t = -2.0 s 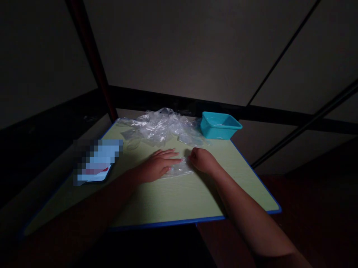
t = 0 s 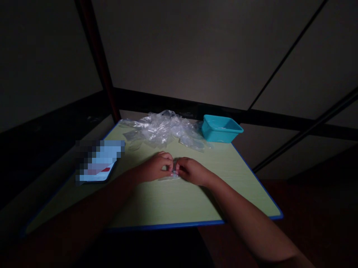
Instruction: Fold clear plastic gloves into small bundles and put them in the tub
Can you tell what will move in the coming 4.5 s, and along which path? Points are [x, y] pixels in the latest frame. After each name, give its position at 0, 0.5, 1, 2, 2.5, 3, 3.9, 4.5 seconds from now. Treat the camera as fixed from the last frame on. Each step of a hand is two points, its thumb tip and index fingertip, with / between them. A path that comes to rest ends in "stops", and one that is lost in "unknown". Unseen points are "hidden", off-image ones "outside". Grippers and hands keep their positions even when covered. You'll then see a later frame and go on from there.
clear plastic glove: [173, 172] [179, 170] [179, 170] [175, 171] [173, 174] [174, 174] [175, 172] [182, 172]
left hand: [174, 174]/[170, 174] [173, 170]/[170, 172] [173, 170]/[171, 172] [171, 167]/[170, 170] [171, 168]/[175, 166] [170, 171]/[174, 170] [169, 169]/[180, 158] [175, 181]/[183, 168]
right hand: [178, 172]/[177, 174] [189, 158]/[192, 159] [187, 161]/[189, 161] [177, 163]/[181, 171] [180, 172]/[180, 173] [183, 172]/[181, 169] [183, 169]/[182, 174] [189, 163]/[189, 168]

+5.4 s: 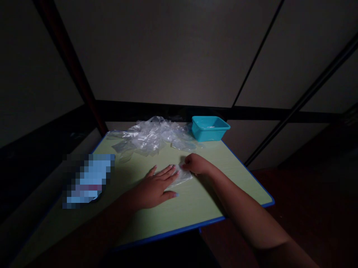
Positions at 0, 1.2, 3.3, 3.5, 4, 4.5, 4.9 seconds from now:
clear plastic glove: [181, 175] [180, 173] [173, 175] stops
right hand: [183, 167]/[187, 172] [181, 157]/[184, 160] [178, 178]/[168, 161] [178, 177]/[167, 164] [177, 181]/[163, 169] [178, 181]/[166, 165] [180, 181]/[165, 165]

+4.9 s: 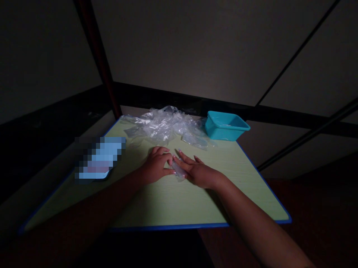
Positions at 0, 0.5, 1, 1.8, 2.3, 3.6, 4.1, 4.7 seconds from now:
left hand: [173, 173]/[169, 166] [173, 173]/[170, 167] [173, 173]/[170, 167] [172, 166]/[171, 166] [173, 169]/[171, 167] [176, 180]/[175, 167] stops
right hand: [186, 175]/[173, 157] [182, 175]/[171, 164] [181, 174]/[181, 176] [180, 177]/[177, 180] [184, 168]/[182, 171] [189, 176]/[188, 173] [191, 178]/[189, 175] [191, 174]/[187, 168]

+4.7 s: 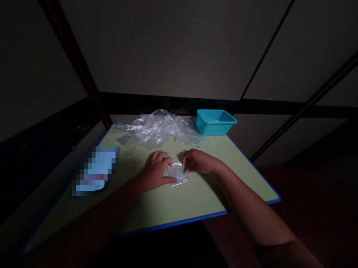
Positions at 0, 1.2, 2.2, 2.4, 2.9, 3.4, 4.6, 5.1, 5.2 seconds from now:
left hand: [174, 181]/[171, 167] [176, 187]/[172, 164] [174, 188]/[173, 167] [174, 188]/[172, 167] [175, 188]/[173, 166] [175, 189]/[173, 166] [177, 188]/[174, 164] [169, 158]/[167, 156] [167, 157]/[166, 156]
right hand: [188, 172]/[183, 167] [177, 150]/[172, 163] [193, 135]/[183, 149] [187, 139]/[179, 159] [183, 145]/[180, 170] [180, 154]/[178, 175] [186, 174]/[176, 161] [177, 168]/[179, 159] [175, 172]/[178, 161]

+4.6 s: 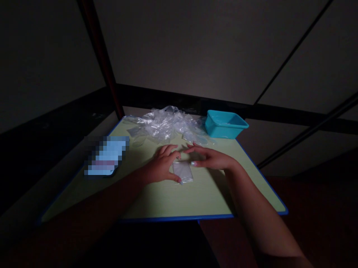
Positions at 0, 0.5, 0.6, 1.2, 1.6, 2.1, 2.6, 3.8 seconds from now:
clear plastic glove: [183, 172] [183, 173] [182, 172] [183, 176] [185, 173] [185, 166] [181, 149] [178, 152]
left hand: [181, 185]/[181, 161] [177, 155]/[175, 153] [175, 153]/[174, 152] [178, 162]/[177, 159] [179, 162]/[177, 166] [179, 161]/[182, 163] [175, 148]/[176, 153] [174, 145]/[177, 145]
right hand: [192, 172]/[183, 158] [183, 165]/[186, 157] [181, 170]/[185, 159] [183, 173]/[186, 167] [181, 169]/[187, 162] [183, 164]/[183, 154] [183, 155]/[184, 151] [184, 155]/[186, 155]

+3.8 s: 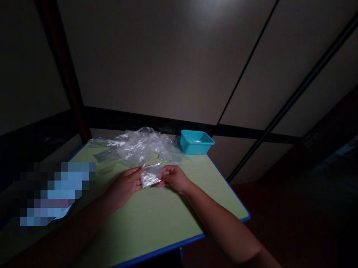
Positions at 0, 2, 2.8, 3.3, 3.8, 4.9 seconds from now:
clear plastic glove: [152, 175] hidden [196, 141] hidden hidden hidden
left hand: [147, 168]/[151, 167] [148, 170]/[160, 179] [149, 170]/[157, 183] [148, 169]/[157, 183] [145, 167]/[152, 180] [157, 180]/[155, 166]

